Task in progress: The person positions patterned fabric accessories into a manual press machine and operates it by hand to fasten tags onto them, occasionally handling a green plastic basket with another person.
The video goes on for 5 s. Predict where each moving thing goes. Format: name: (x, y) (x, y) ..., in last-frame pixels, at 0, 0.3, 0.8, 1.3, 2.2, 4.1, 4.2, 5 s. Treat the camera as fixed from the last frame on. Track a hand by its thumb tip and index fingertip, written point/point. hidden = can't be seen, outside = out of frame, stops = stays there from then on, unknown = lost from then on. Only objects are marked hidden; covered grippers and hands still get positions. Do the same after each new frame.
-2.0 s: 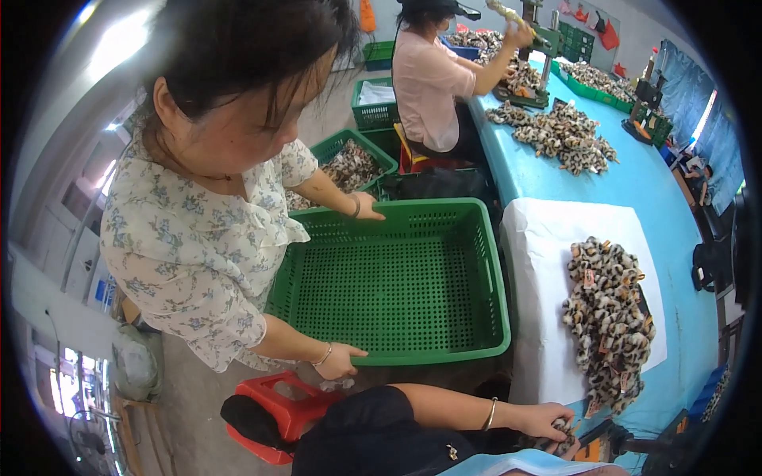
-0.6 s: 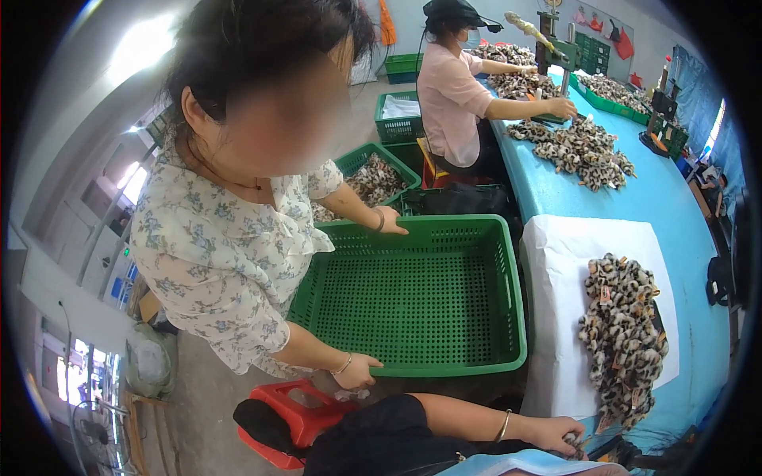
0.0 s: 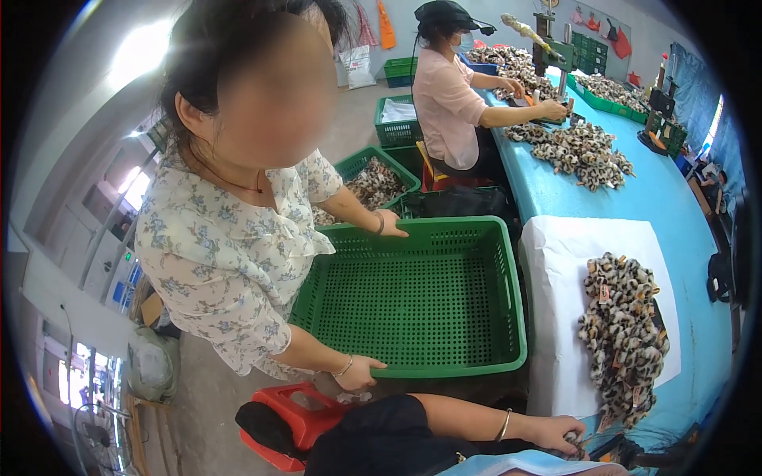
right hand: (563, 465)/(579, 459) (569, 458)/(583, 453) (569, 459)/(581, 454) (571, 455)/(582, 452) (571, 453)/(584, 451) (570, 445)/(581, 445) stops

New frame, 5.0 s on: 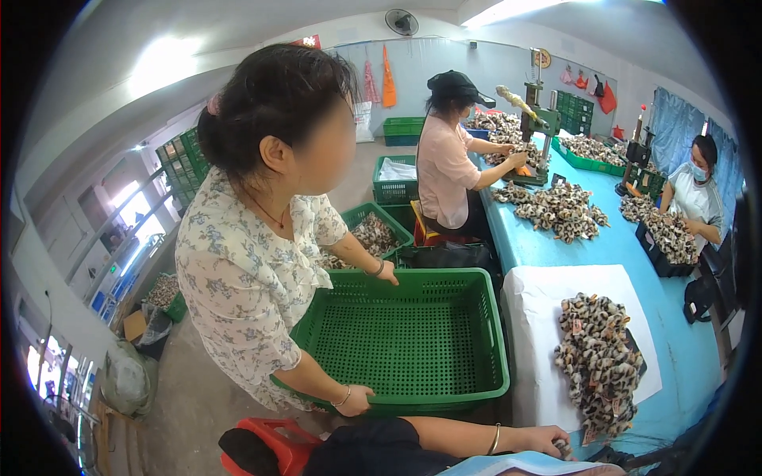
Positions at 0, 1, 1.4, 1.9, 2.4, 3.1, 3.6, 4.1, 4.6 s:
leopard-print plush accessory: (561, 449) (563, 453) (545, 456) (542, 461) (542, 459) (544, 470) outside outside outside
left hand: (558, 460)/(564, 456) (560, 462)/(567, 456) (551, 461)/(557, 458) (553, 460)/(561, 456) (554, 460)/(562, 455) (551, 475)/(557, 467) outside outside outside
right hand: (553, 465)/(565, 459) (555, 471)/(569, 469) (545, 467)/(552, 466) (552, 464)/(564, 461) (553, 462)/(567, 458) (550, 475)/(562, 470) outside outside outside

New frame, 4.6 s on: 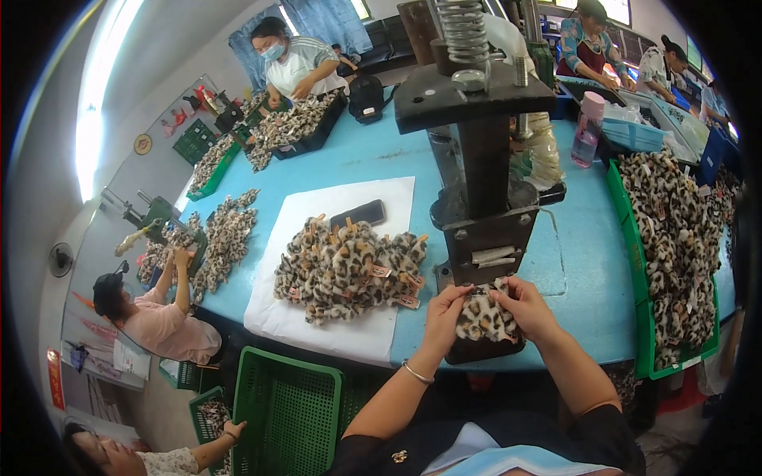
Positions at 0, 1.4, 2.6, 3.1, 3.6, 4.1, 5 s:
leopard-print plush accessory: (486, 315) (491, 298) (501, 355) (490, 339) (485, 311) (495, 315) (497, 313)
press lever with cream-wrapped handle: (539, 149) (567, 143) (542, 151) stops
left hand: (465, 299)/(472, 291) (485, 301)/(478, 280) (490, 346)/(492, 344) (479, 319)/(480, 318) (472, 295)/(467, 285) (470, 298)/(476, 296) (486, 307)/(480, 291)
right hand: (492, 294)/(493, 295) (597, 42)/(580, 7) (499, 364)/(504, 348) (493, 344)/(495, 328) (485, 304)/(489, 287) (495, 295)/(495, 288) (482, 288)/(474, 276)

